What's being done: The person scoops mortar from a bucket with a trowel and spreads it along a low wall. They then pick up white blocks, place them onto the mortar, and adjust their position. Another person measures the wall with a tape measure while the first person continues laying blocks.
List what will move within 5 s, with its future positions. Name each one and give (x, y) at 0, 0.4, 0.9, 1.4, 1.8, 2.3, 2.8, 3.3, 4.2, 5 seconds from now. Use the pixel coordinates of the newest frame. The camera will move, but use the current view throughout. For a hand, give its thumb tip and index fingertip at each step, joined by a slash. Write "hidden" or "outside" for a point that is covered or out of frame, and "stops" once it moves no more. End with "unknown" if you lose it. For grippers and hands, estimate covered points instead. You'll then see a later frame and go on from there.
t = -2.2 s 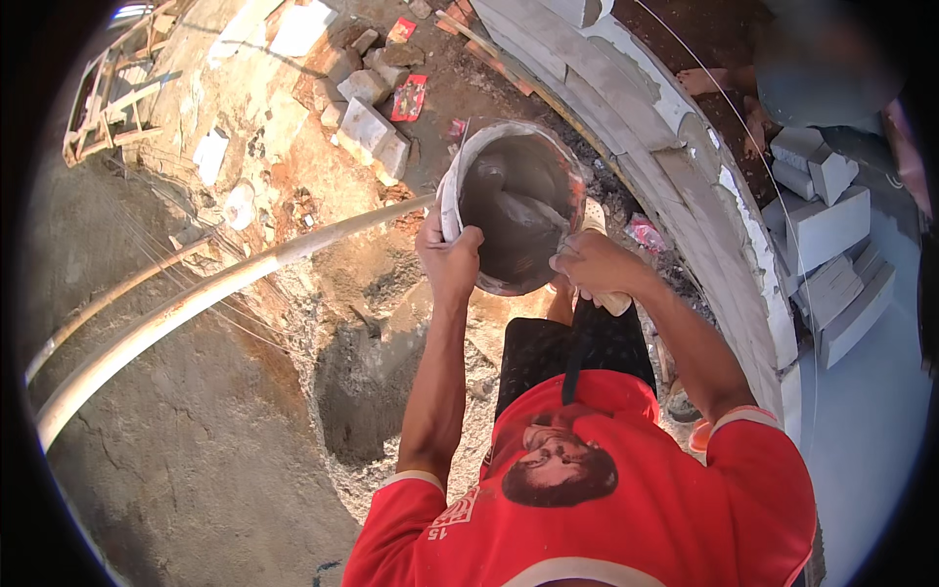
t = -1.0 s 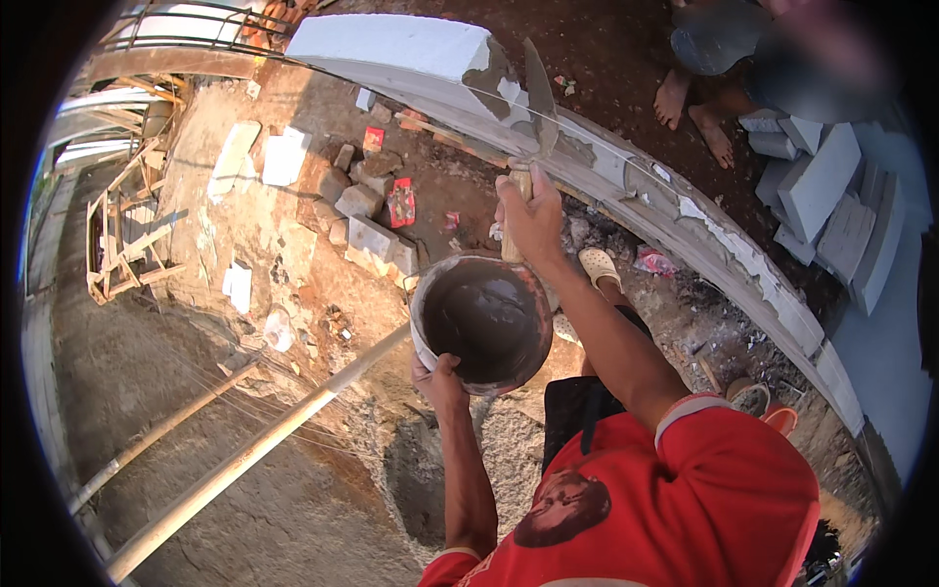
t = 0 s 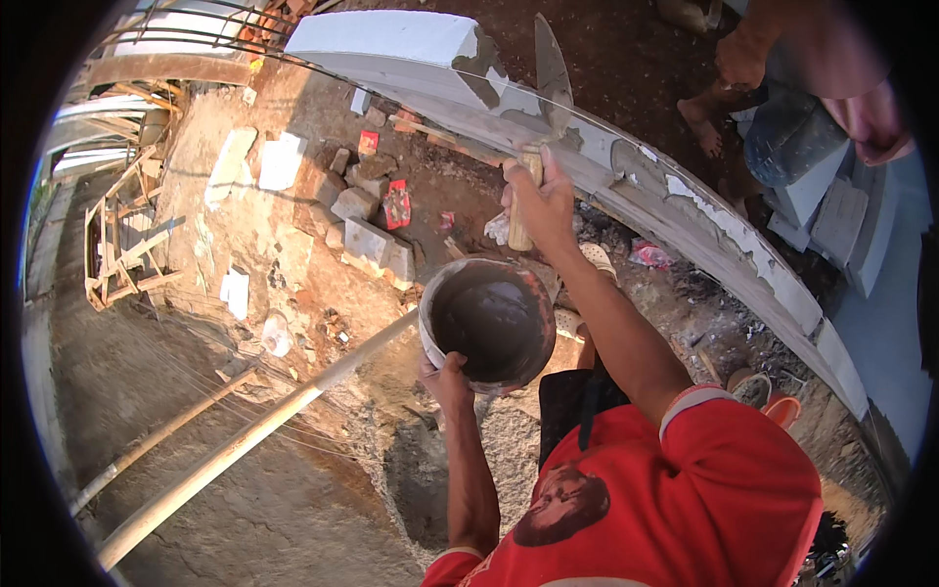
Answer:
mortar bucket: (487, 323) (527, 323) (603, 313) (609, 285) (617, 290) stops
wooden-handled trowel: (552, 125) (609, 323) (625, 303) stops
large white block: (877, 235) (877, 235) (877, 235) (877, 235) (877, 235) (877, 235) (871, 238) (860, 230) (902, 271) hidden
left hand: (458, 355)/(445, 340) (520, 334)/(504, 328) (583, 324)/(577, 321) (578, 296)/(562, 294) (555, 350)/(545, 343) (562, 378)/(558, 373) (586, 427)/(576, 421) (619, 460)/(614, 458) (608, 485)/(608, 478) unknown
right hand: (510, 168)/(515, 151) (597, 370)/(598, 356) (658, 391)/(657, 385) (714, 470)/(714, 469) (755, 418)/(761, 400) (901, 348)/(901, 336) (862, 289)/(863, 295) (850, 274)/(845, 281) (901, 308)/(893, 309) unknown

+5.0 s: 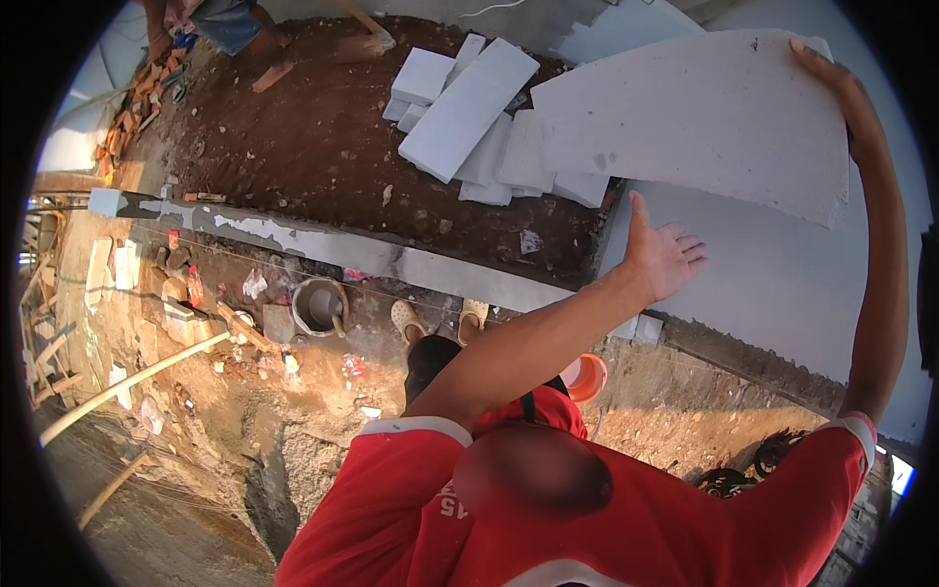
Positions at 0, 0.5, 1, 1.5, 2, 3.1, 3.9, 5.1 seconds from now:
large white block: (704, 120) (701, 143) (676, 211) (667, 208) (352, 167) (229, 194) (230, 195) (214, 207)
left hand: (634, 185)/(683, 225) (423, 93)/(449, 84) (556, 188)/(585, 93) (498, 186)/(533, 119) (195, 173)/(220, 96) (156, 217)/(161, 170) (158, 220)/(165, 172) (155, 210)/(151, 175)
right hand: (791, 46)/(801, 58) (905, 221)/(908, 190) (804, 208)/(832, 137) (842, 304)/(866, 209) (504, 275)/(570, 205) (287, 244)/(297, 190) (281, 246)/(298, 192) (280, 254)/(261, 210)

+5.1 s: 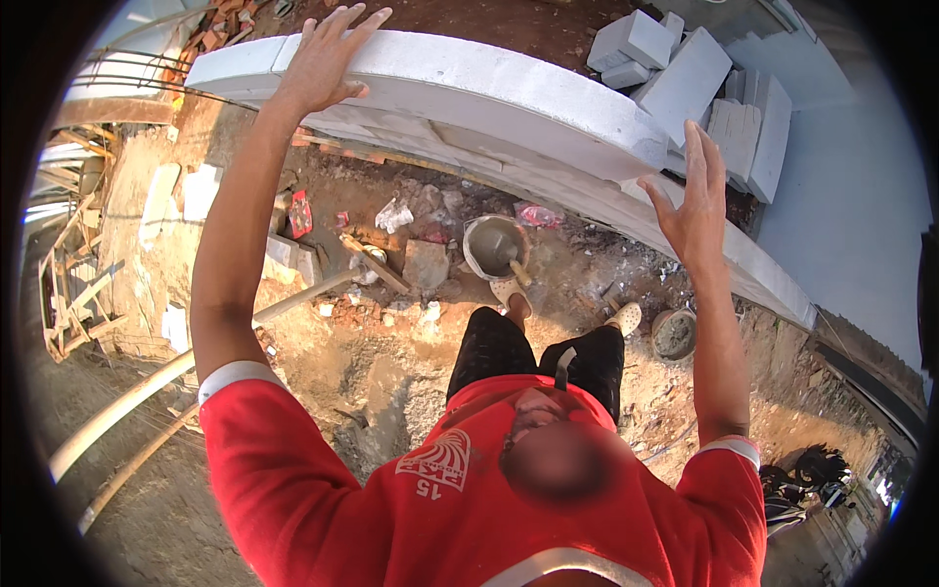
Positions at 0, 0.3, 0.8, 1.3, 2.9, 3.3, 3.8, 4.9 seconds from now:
large white block: (491, 91) (481, 91) (473, 97) (476, 99) (481, 114) (481, 107) (478, 97) (485, 85)
left hand: (357, 74)/(387, 14) (330, 86)/(277, 88) (347, 56)/(309, 82) (313, 62)/(303, 65) (311, 64)/(302, 67) (308, 61)/(291, 74) (343, 54)/(336, 66) (446, 277)/(443, 279)
right hand: (654, 180)/(689, 129) (624, 215)/(656, 182) (603, 181)/(627, 144) (604, 186)/(628, 152) (601, 190)/(613, 169) (598, 194)/(621, 152) (604, 186)/(628, 143) (583, 306)/(588, 289)

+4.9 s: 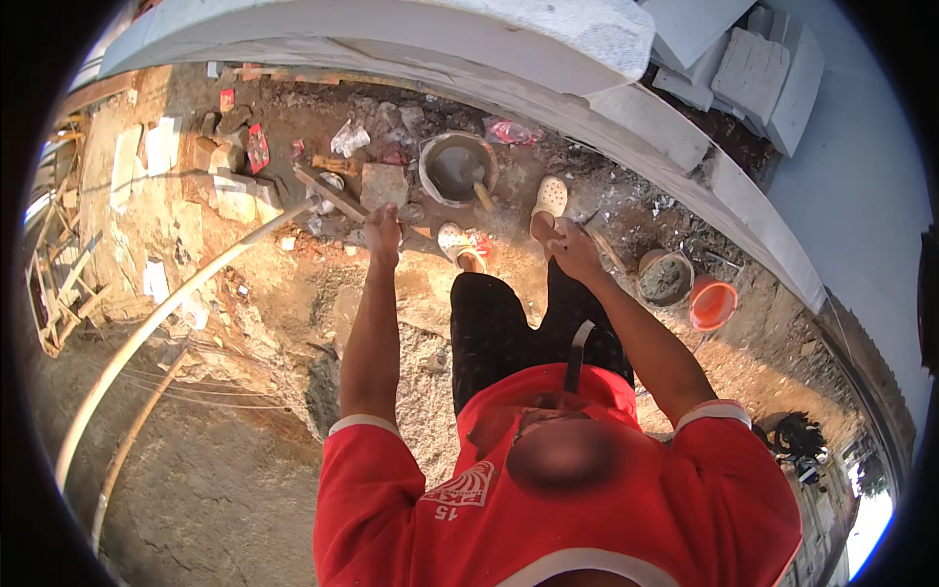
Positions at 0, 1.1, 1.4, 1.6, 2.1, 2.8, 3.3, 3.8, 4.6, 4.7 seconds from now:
mortar bucket: (458, 167) (448, 208) (448, 237) (476, 239) (513, 209) (441, 204) (465, 199) (482, 197) (550, 208) (568, 218)
wooden-handled trowel: (477, 183) (484, 194) (502, 266) (545, 272) (642, 196) (601, 174) (636, 172) (662, 174) (617, 261) (614, 257)
left hand: (392, 208)/(392, 208) (425, 226)/(424, 219) (418, 258)/(413, 251) (441, 259)/(438, 239) (469, 227)/(463, 207) (402, 218)/(400, 203) (423, 208)/(413, 204) (445, 204)/(446, 172) (522, 207)/(523, 171) (540, 219)/(543, 190)
right hand: (550, 243)/(558, 223) (524, 233)/(509, 198) (539, 322)/(538, 290) (561, 345)/(565, 308) (624, 264)/(644, 240) (588, 215)/(613, 196) (606, 198)/(633, 191) (632, 225)/(663, 208) (608, 308)/(602, 301) (603, 289)/(597, 295)

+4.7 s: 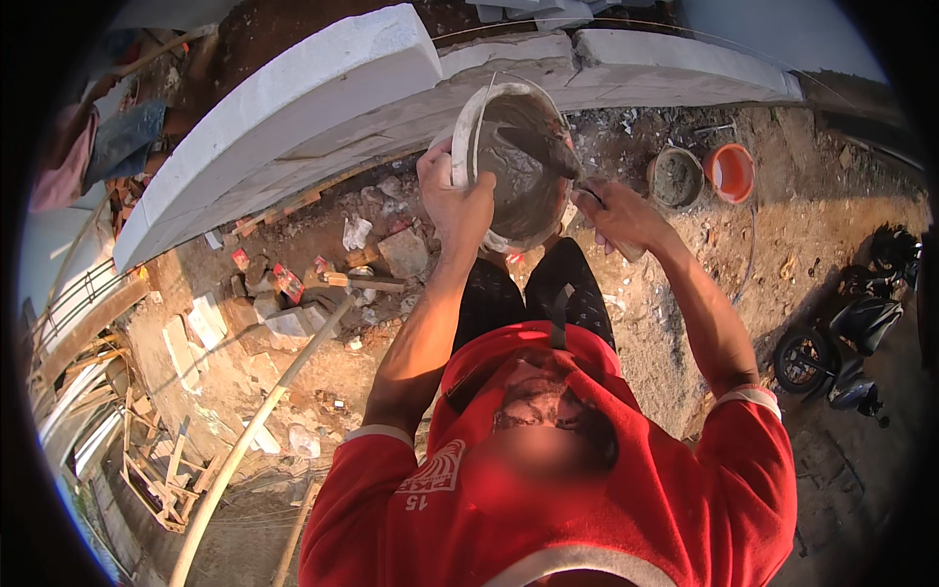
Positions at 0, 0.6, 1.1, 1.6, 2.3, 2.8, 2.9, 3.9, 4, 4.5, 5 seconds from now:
mortar bucket: (512, 166) (541, 152) (523, 167) (520, 158) (528, 156) (572, 146) (587, 145) (576, 147) (574, 149) (573, 154) (555, 158)
wooden-handled trowel: (569, 169) (660, 138) (636, 53) (637, 59) (656, 51) (634, 141) (617, 138) (705, 65) (713, 60) (676, 85) (648, 170)
left hand: (483, 177)/(471, 158) (509, 168)/(487, 147) (496, 188)/(474, 168) (493, 180)/(474, 162) (502, 176)/(480, 158) (544, 158)/(521, 132) (557, 159)/(540, 129) (545, 162)/(523, 135) (543, 164)/(520, 138) (538, 171)/(520, 147) (521, 176)/(507, 153)
right hand: (575, 197)/(582, 208) (679, 156)/(673, 173) (667, 94)/(668, 79) (668, 97)/(664, 79) (674, 92)/(674, 76) (661, 178)/(659, 163) (633, 179)/(638, 169) (720, 113)/(719, 88) (725, 104)/(725, 81) (661, 113)/(674, 105) (645, 200)/(653, 195)

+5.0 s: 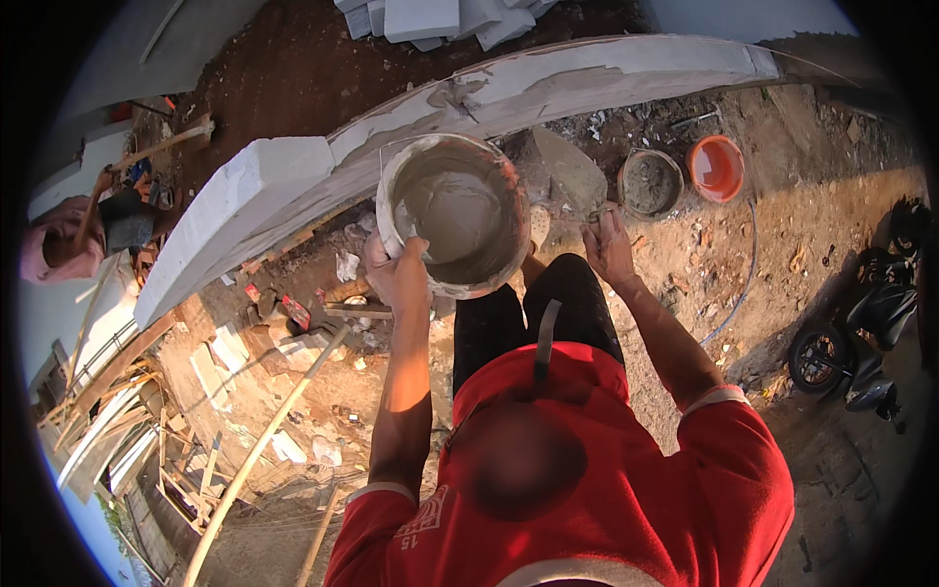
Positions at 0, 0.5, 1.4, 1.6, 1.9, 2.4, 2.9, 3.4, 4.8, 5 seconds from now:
mortar bucket: (453, 216) (488, 196) (442, 220) (449, 216) (457, 212) (496, 193) (534, 181) (518, 187) (500, 207) (473, 214)
wooden-handled trowel: (587, 194) (550, 207) (557, 145) (571, 150) (647, 112) (592, 200) (624, 197) (676, 81) (545, 221) (534, 230)
left hand: (419, 242)/(404, 222) (451, 218)/(435, 191) (408, 244)/(397, 234) (411, 240)/(400, 228) (417, 237)/(406, 223) (458, 213)/(449, 201) (494, 195)/(484, 177) (481, 200)/(468, 180) (465, 227)/(449, 204) (436, 237)/(423, 221)
right hand: (585, 228)/(595, 220) (550, 243)/(567, 236) (569, 177)/(576, 158) (588, 182)/(594, 159) (628, 135)/(642, 136) (595, 250)/(606, 233) (630, 242)/(625, 238) (685, 127)/(693, 105) (540, 244)/(564, 249) (541, 257)/(553, 267)

